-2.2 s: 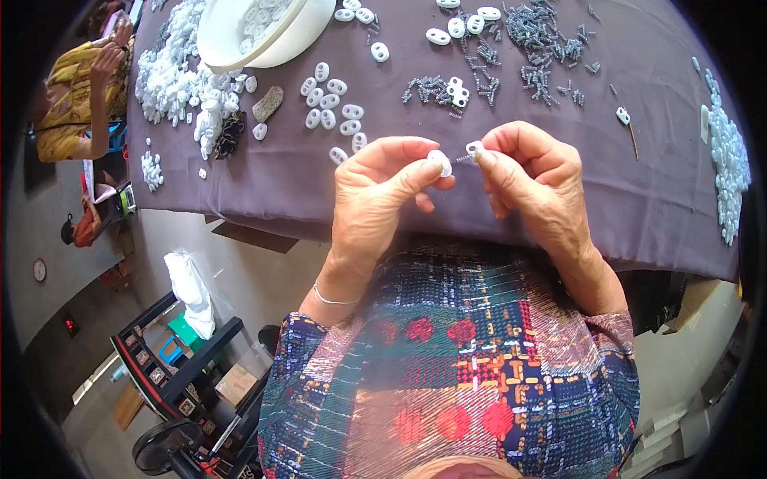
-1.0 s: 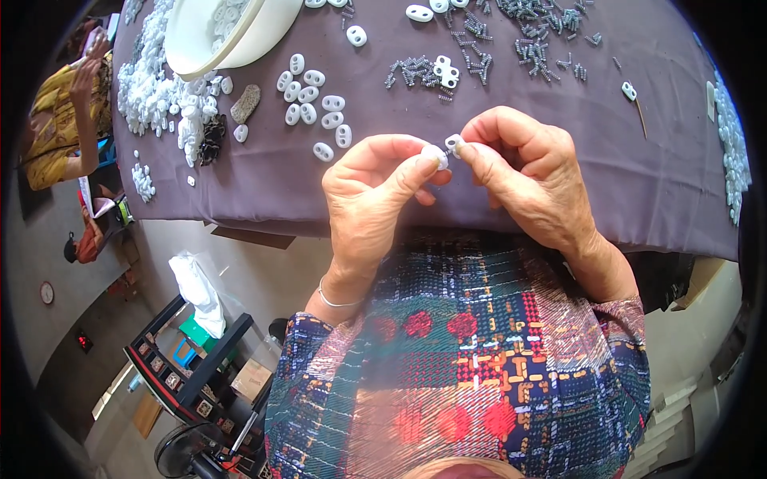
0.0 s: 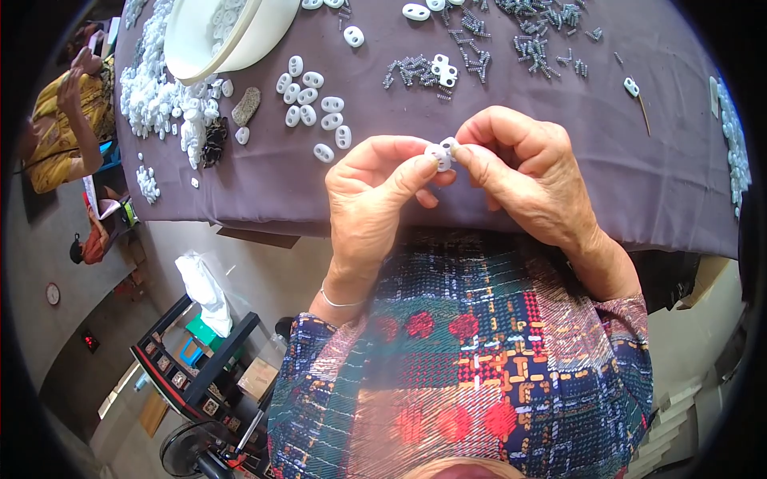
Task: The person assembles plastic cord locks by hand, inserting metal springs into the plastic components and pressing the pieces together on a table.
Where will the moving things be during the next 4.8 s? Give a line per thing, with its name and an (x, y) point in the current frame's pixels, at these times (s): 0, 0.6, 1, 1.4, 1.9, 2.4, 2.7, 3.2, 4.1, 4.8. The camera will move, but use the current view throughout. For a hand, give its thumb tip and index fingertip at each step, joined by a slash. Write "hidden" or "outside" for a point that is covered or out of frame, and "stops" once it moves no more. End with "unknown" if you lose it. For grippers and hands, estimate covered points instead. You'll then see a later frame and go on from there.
left hand: (426, 159)/(424, 146) (430, 156)/(425, 144) (435, 157)/(430, 145) (438, 160)/(431, 146) (443, 157)/(436, 143) (417, 145)/(419, 137) (424, 150)/(428, 143) (435, 163)/(442, 157) (431, 167)/(439, 161) (433, 168)/(438, 163)
right hand: (459, 148)/(460, 149) (461, 149)/(459, 147) (465, 146)/(465, 150) (466, 148)/(466, 152) (464, 146)/(464, 154) (447, 163)/(452, 140) (457, 165)/(459, 134) (451, 176)/(467, 166) (448, 179)/(462, 172) (449, 179)/(461, 169)

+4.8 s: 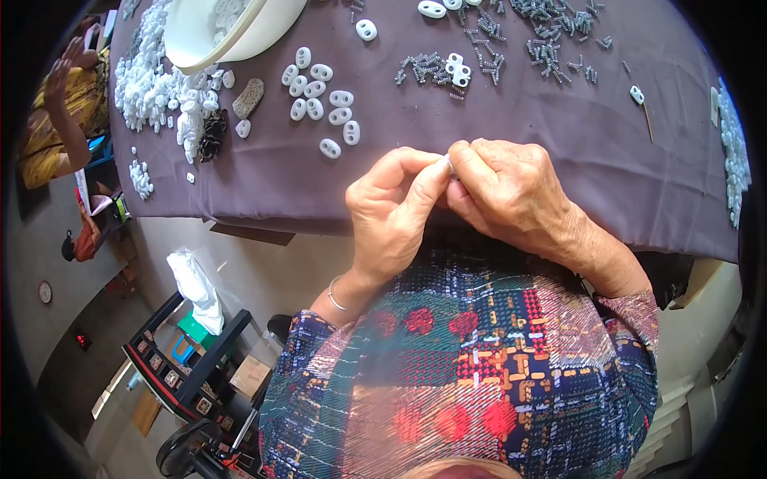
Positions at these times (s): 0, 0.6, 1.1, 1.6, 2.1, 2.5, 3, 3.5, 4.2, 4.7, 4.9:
white oval cord lock housing: (449, 166) (448, 166) (447, 166) (449, 168) (439, 161) (458, 127) stops
white two-hole cord lock plunger: hidden hidden (452, 156) (454, 155) (467, 132) (467, 131) (463, 142) (474, 138) (471, 139) stops
white oval cord lock housing: (351, 132) (351, 132) (351, 132) (351, 132) (351, 132) (351, 132) (351, 132) (351, 132) (401, 131) (410, 126) (400, 124)
left hand: (441, 167)/(446, 163) (440, 166)/(449, 163) (433, 160)/(444, 163) (433, 158)/(445, 164) (426, 152)/(433, 154) (426, 140)/(435, 139) (453, 155)/(451, 155) (394, 155)/(381, 148) (407, 138)/(399, 125) (413, 136)/(406, 113) (403, 128)/(397, 110)
right hand: (455, 179)/(468, 169) (456, 178)/(466, 168) (471, 164)/(470, 157) (458, 151)/(461, 158) (470, 127)/(471, 140) (471, 129)/(471, 136) (468, 139)/(468, 146) (477, 136)/(475, 144) (476, 136)/(471, 141) unknown

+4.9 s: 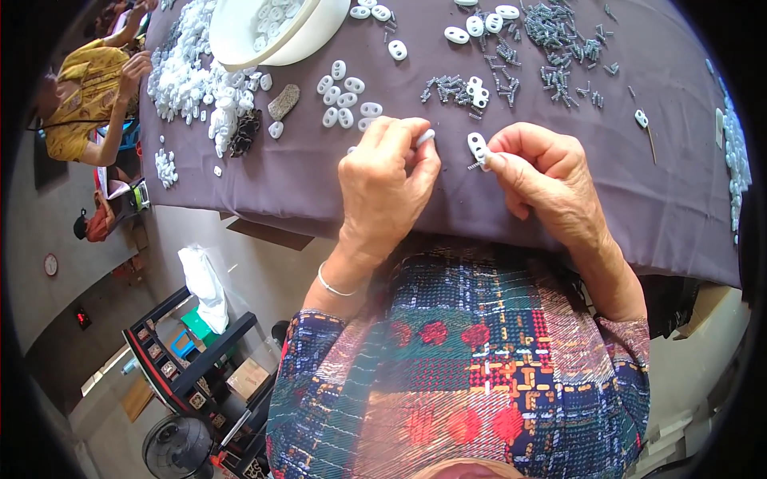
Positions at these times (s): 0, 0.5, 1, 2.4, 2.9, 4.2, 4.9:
white oval cord lock housing: (424, 138) (457, 148) (467, 152) (473, 160) (474, 159) (474, 172) (467, 175)
left hand: (427, 142)/(422, 125) (444, 154)/(448, 136) (455, 159)/(458, 145) (461, 163)/(460, 153) (465, 161)/(461, 153) (462, 167)/(466, 166) (458, 178)/(464, 171)
right hand: (490, 156)/(485, 159) (499, 147)/(493, 151) (496, 148)/(494, 147) (489, 157)/(490, 161) (488, 156)/(489, 157) (476, 186)/(478, 153) (475, 191)/(481, 171)

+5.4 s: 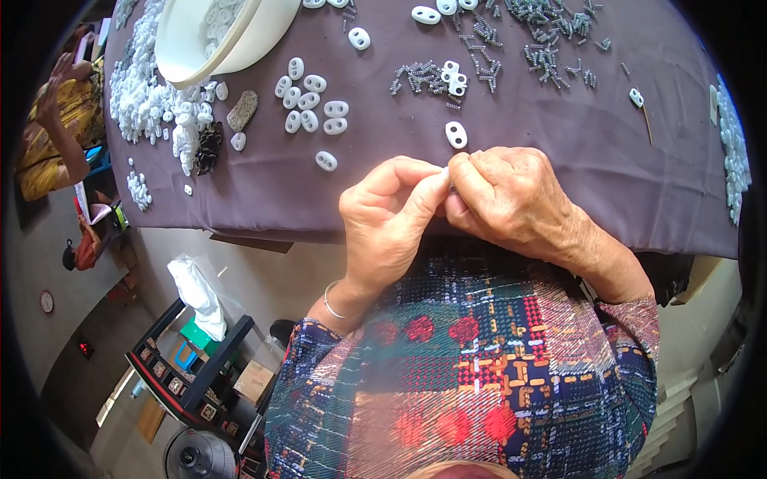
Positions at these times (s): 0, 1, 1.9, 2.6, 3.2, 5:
white oval cord lock housing: (448, 177) (453, 175) (212, 59) hidden hidden hidden
right hand: (460, 190)/(467, 178) (462, 188)/(468, 176) (469, 180)/(461, 147) (474, 160)/(466, 147) (496, 158)/(489, 136) outside

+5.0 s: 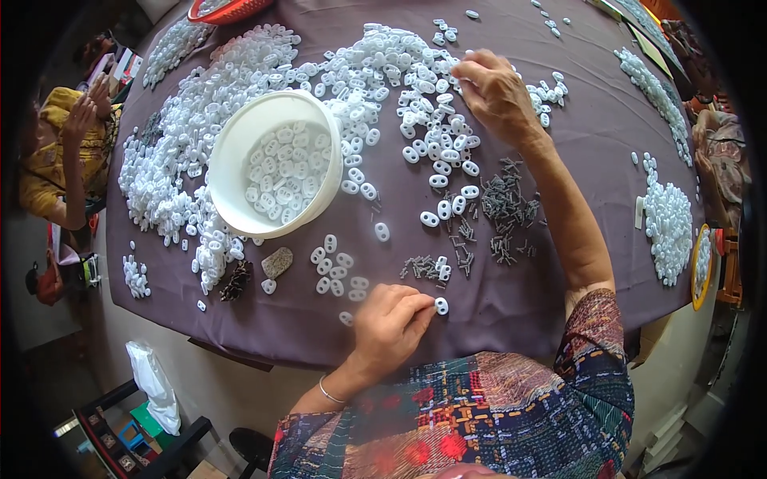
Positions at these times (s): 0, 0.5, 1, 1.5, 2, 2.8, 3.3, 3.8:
handful of white cord lock plungers: hidden (468, 69) (449, 77) hidden hidden hidden hidden hidden
right hand: (461, 87)/(456, 82) (474, 76)/(468, 70) (449, 79)/(446, 75) (470, 99)/(471, 91) (456, 120)/(446, 115) (451, 126)/(460, 121) (419, 287)/(409, 274) (502, 214)/(500, 189)

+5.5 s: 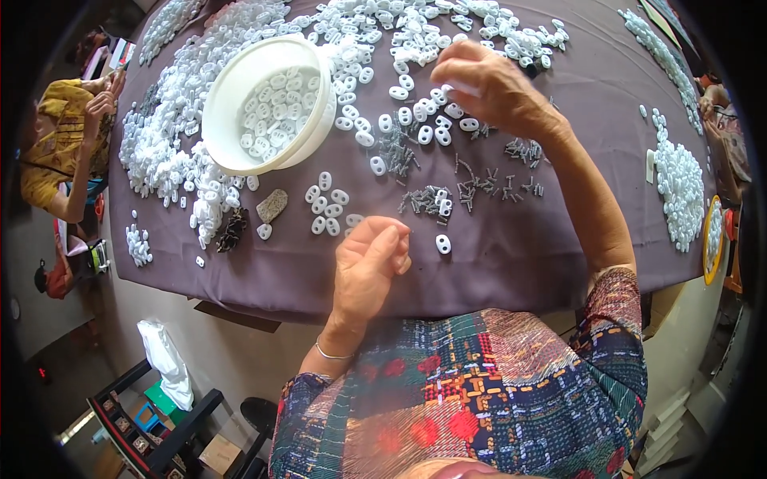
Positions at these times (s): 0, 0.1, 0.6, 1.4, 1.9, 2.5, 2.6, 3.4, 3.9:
white oval cord lock housing: hidden hidden hidden (451, 167) (470, 230) (482, 232) (483, 234) (438, 241) (438, 241)
white two-hole cord lock plunger: hidden hidden hidden hidden (412, 235) (437, 236) (430, 236) (392, 239) (392, 239)
handful of white cord lock plungers: (461, 87) (477, 77) (437, 99) (484, 168) (491, 238) (477, 235) (475, 234) (459, 231) (463, 233)
left hand: (390, 230)/(402, 230) (390, 233)/(402, 230) (396, 234)/(407, 224) (402, 234)/(409, 223) (434, 237)/(429, 220) (440, 241)/(434, 231) (434, 242)/(428, 233) (384, 219)/(378, 207) (385, 199)/(377, 195)
right hand: (452, 89)/(439, 80) (465, 82)/(459, 72) (433, 103)/(428, 91) (471, 159)/(468, 150) (475, 233)/(465, 216) (481, 237)/(473, 220) (482, 237)/(474, 221) (472, 235)/(471, 230) (476, 234)/(476, 230)

